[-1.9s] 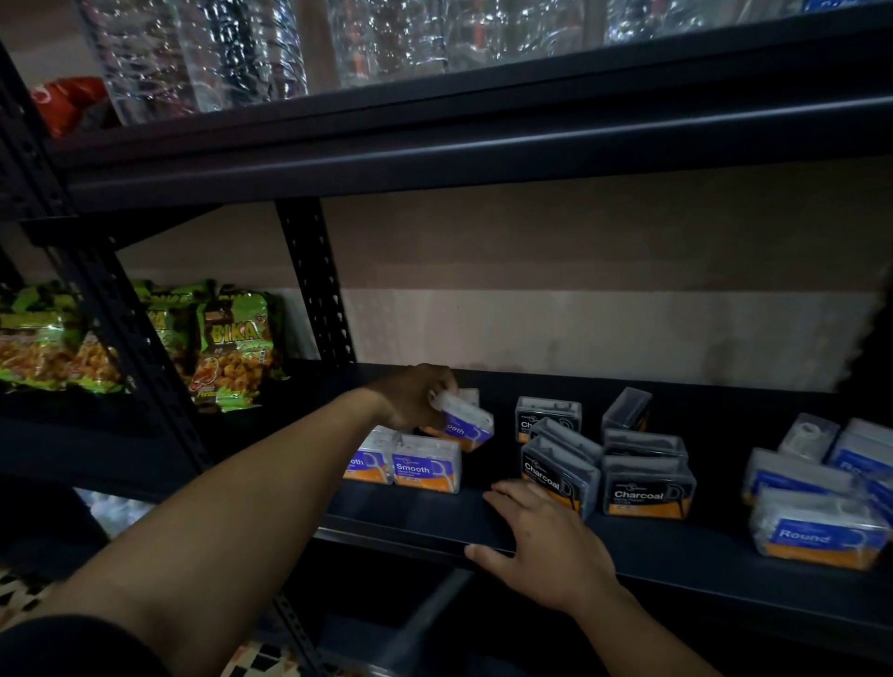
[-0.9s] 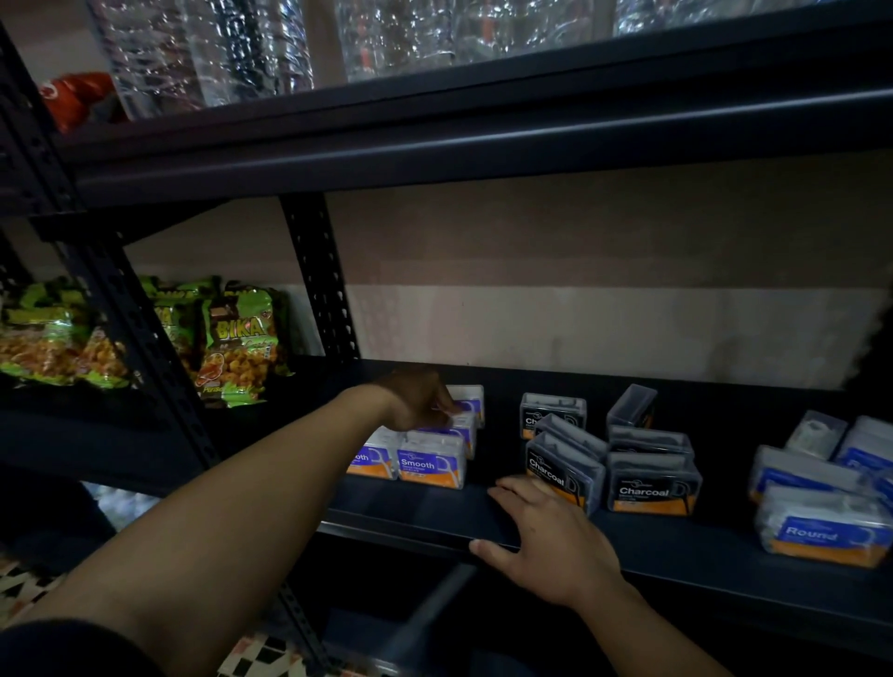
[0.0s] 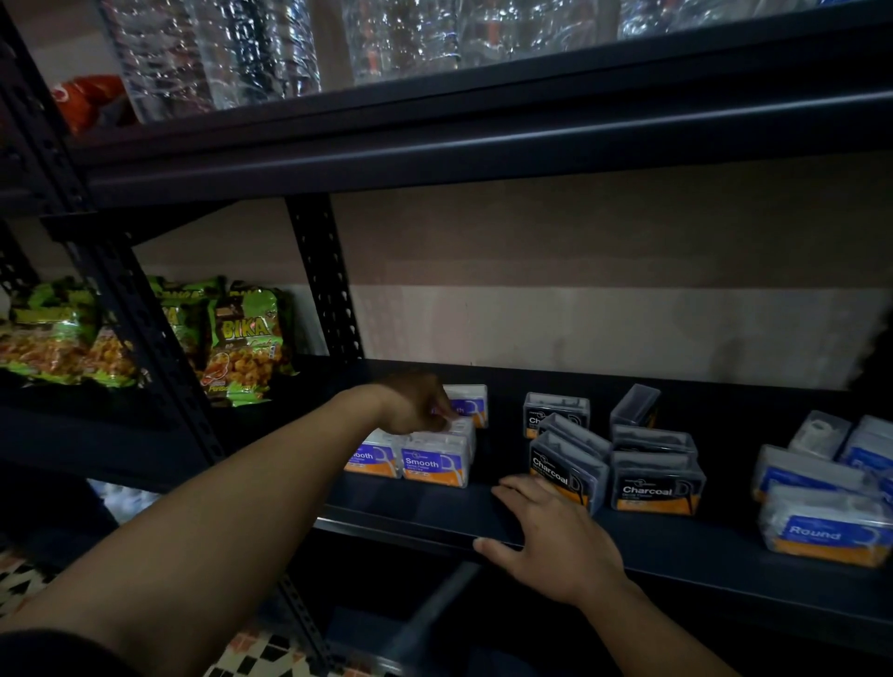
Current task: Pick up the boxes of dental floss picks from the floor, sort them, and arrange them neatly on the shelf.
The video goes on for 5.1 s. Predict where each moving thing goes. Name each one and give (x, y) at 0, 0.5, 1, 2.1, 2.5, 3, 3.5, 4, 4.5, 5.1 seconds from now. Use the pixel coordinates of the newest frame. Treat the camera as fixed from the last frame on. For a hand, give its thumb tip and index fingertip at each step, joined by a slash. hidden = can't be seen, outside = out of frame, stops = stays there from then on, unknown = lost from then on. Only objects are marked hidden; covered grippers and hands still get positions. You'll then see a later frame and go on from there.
black Charcoal floss pick box: (567, 473) (567, 473) (567, 473) (567, 473) (567, 473) (567, 473) (549, 480) stops
left hand: (444, 421)/(456, 415) (455, 393)/(461, 381) (453, 404)/(460, 394) (448, 406)/(458, 401) (452, 403)/(459, 391) (531, 446)/(540, 426) (551, 480)/(552, 456) (557, 482)/(551, 452) (551, 483)/(550, 444) (556, 428)/(550, 418)
right hand: (477, 536)/(489, 474) (478, 536)/(490, 473) (477, 536)/(489, 476) (477, 537)/(490, 474) (479, 538)/(489, 480) (562, 566)/(548, 520) (640, 582)/(639, 546) (643, 575)/(639, 535) (634, 578)/(635, 539) (633, 566)/(635, 530)

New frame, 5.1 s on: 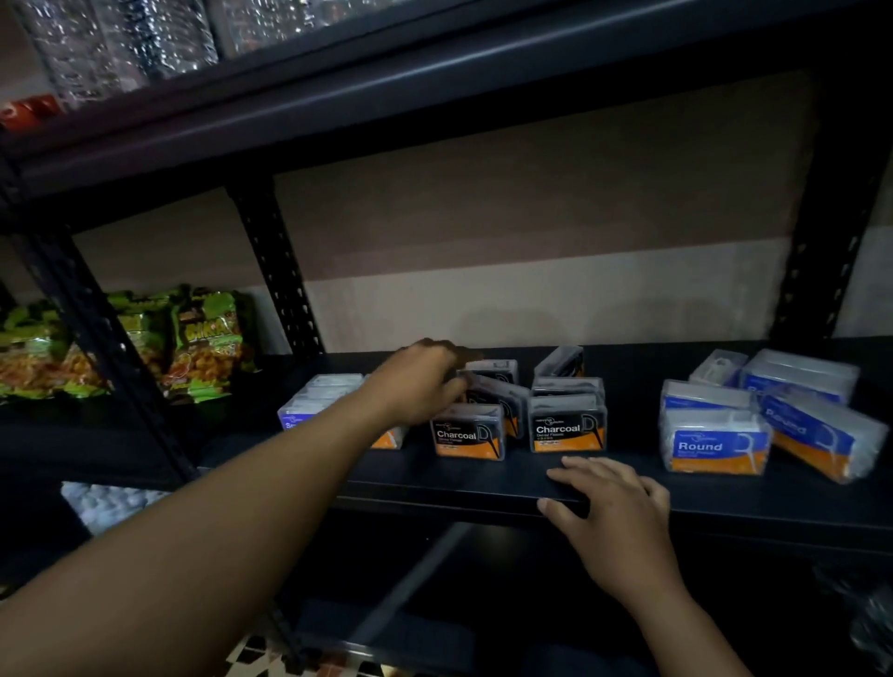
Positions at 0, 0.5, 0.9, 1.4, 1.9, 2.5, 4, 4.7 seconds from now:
black Charcoal floss pick box: (497, 399) (490, 401) (479, 403) stops
left hand: (469, 376)/(469, 371) (495, 387)/(502, 383) (482, 391)/(491, 388) (481, 386)/(494, 365) (469, 433)/(488, 379) (481, 358)/(488, 347) (484, 369)/(498, 359) (543, 420)/(540, 398)
right hand: (540, 494)/(546, 464) (538, 492)/(545, 459) (538, 495)/(545, 462) (539, 494)/(545, 463) (538, 495)/(545, 464) (537, 497)/(545, 466) (543, 489)/(548, 460) (577, 505)/(582, 475)

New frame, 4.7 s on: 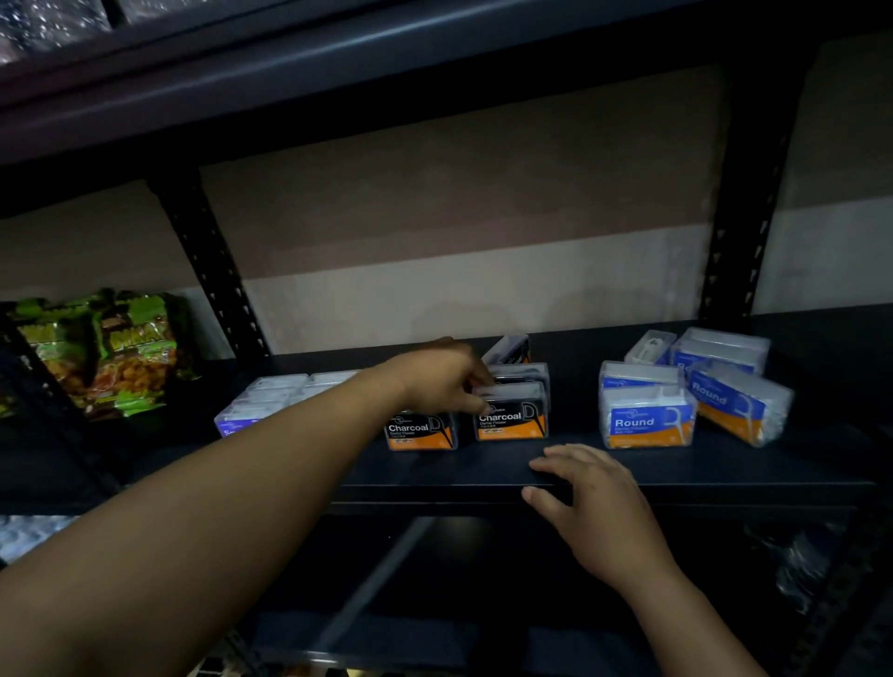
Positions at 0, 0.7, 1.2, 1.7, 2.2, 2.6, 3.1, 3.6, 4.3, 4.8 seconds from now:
black Charcoal floss pick box: (511, 413) (497, 422) stops
black Charcoal floss pick box: (518, 377) (518, 377) (518, 377) (518, 386) (501, 388) (494, 388) stops
black Charcoal floss pick box: (508, 350) (508, 350) (508, 350) (508, 350) (508, 350) (508, 350) (508, 350) (507, 356) (502, 369) (495, 370)
left hand: (488, 408)/(486, 387) (475, 413)/(476, 399) (470, 415)/(472, 401) (508, 369)/(512, 357) (495, 379)/(506, 368) (489, 376)/(500, 370) (485, 379)/(500, 374) (504, 340)/(496, 328) (496, 359)/(507, 348) (487, 364)/(501, 357)

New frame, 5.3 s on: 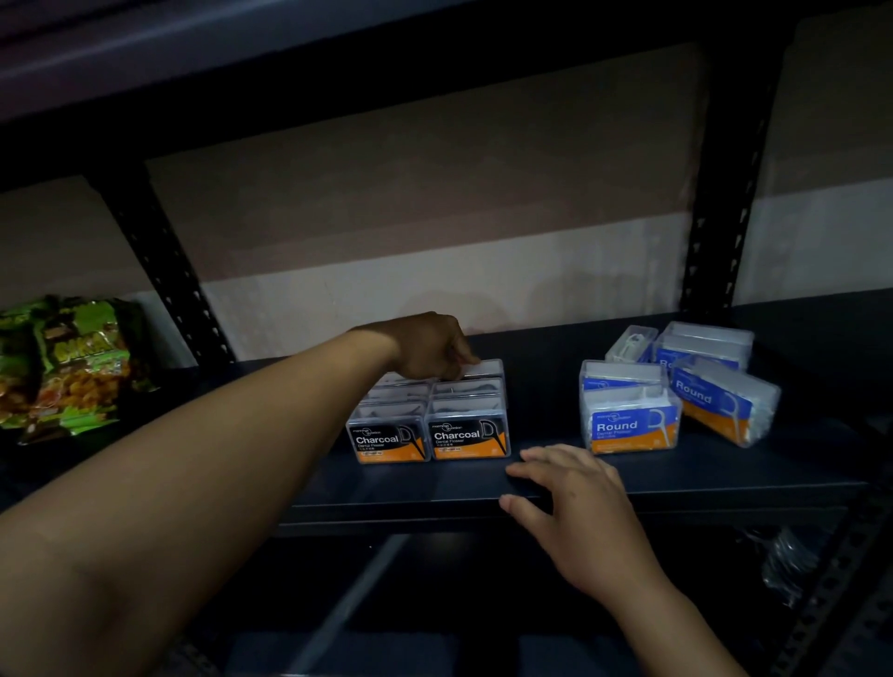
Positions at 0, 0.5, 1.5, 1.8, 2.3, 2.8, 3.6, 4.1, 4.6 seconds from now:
blue Round floss pick box: (622, 378) (622, 378) (622, 378) (622, 378) (622, 378) (622, 378) (614, 385) (599, 385) (599, 387)
left hand: (457, 368)/(476, 359) (456, 366)/(473, 365) (456, 353)/(475, 354) (508, 346)/(519, 338) (622, 420)/(622, 385) (597, 419)/(606, 380) (603, 375)/(612, 365) (586, 379)/(599, 374) (583, 379)/(599, 374)
right hand: (500, 495)/(502, 459) (500, 495)/(502, 460) (519, 499)/(519, 464) (581, 511)/(578, 477) (673, 508)/(676, 477) (674, 493)/(671, 470) (665, 485)/(667, 460) stops

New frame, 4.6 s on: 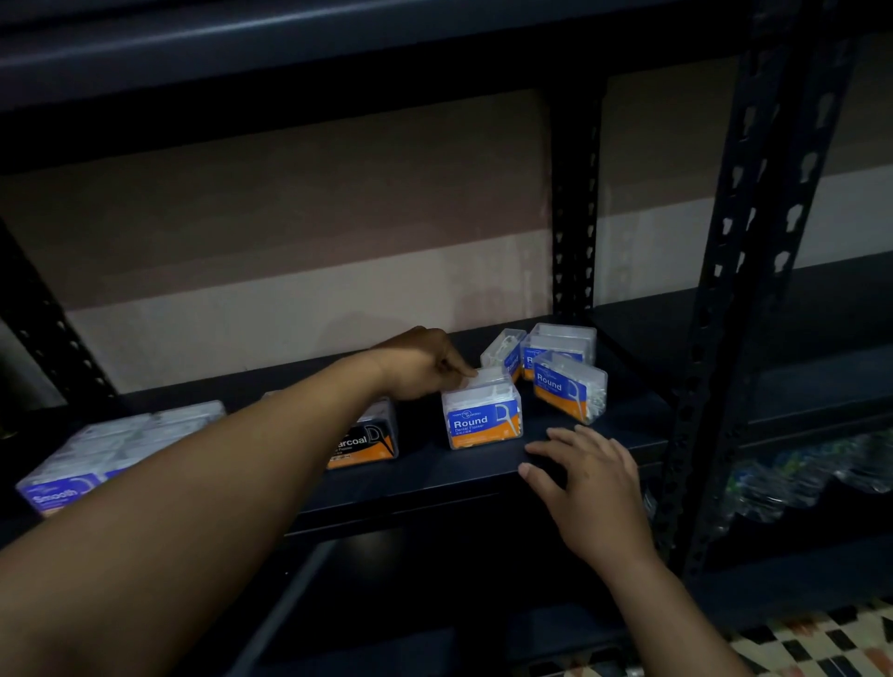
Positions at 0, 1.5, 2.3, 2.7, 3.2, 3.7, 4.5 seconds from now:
blue Round floss pick box: (504, 350) (487, 360) (472, 367) (473, 367) (476, 361) (477, 362) hidden
left hand: (459, 380)/(473, 374) (468, 356)/(481, 341) (457, 363)/(474, 361) (455, 361)/(476, 359) (492, 376)/(492, 318) (486, 419)/(491, 354) (571, 385)/(571, 363)
right hand: (522, 463)/(527, 443) (527, 464)/(524, 436) (527, 465)/(523, 435) (523, 464)/(522, 436) (521, 461)/(524, 434) (525, 464)/(524, 438) (573, 457)/(578, 434)

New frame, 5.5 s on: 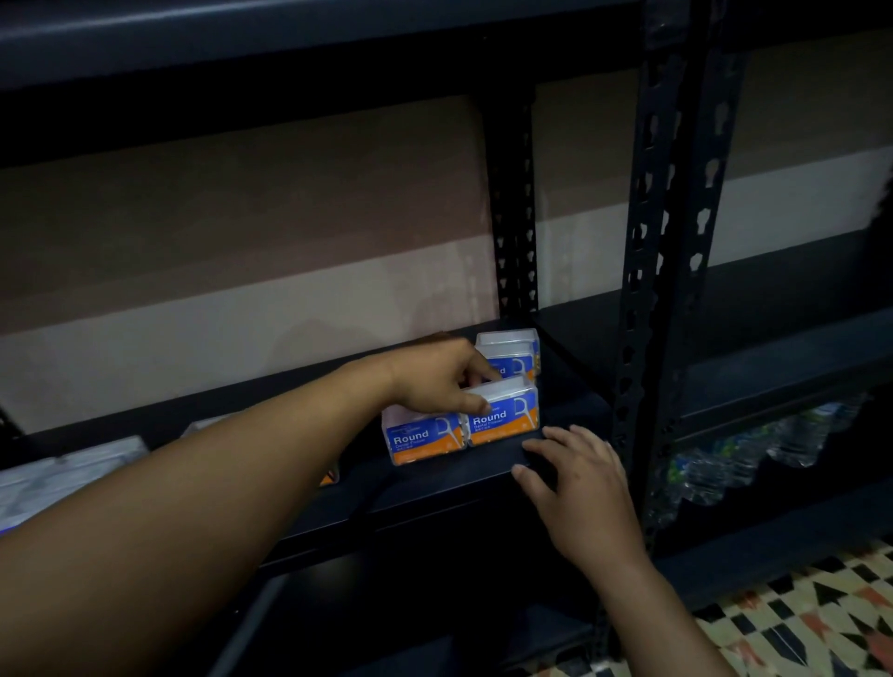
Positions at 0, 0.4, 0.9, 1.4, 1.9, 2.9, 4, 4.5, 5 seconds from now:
blue Round floss pick box: (504, 366) (502, 364) (501, 367) (493, 375) (489, 379) stops
blue Round floss pick box: (508, 345) (508, 345) (508, 345) (508, 345) (508, 345) (508, 345) (488, 355) (480, 360) (480, 362)
left hand: (490, 403)/(504, 377) (489, 343)/(495, 334) (492, 356)/(490, 341) (484, 369)/(484, 358) (476, 369)/(479, 368) (476, 368)/(484, 361) (480, 345)/(492, 334) (470, 354)/(487, 347) (470, 345)/(493, 346)

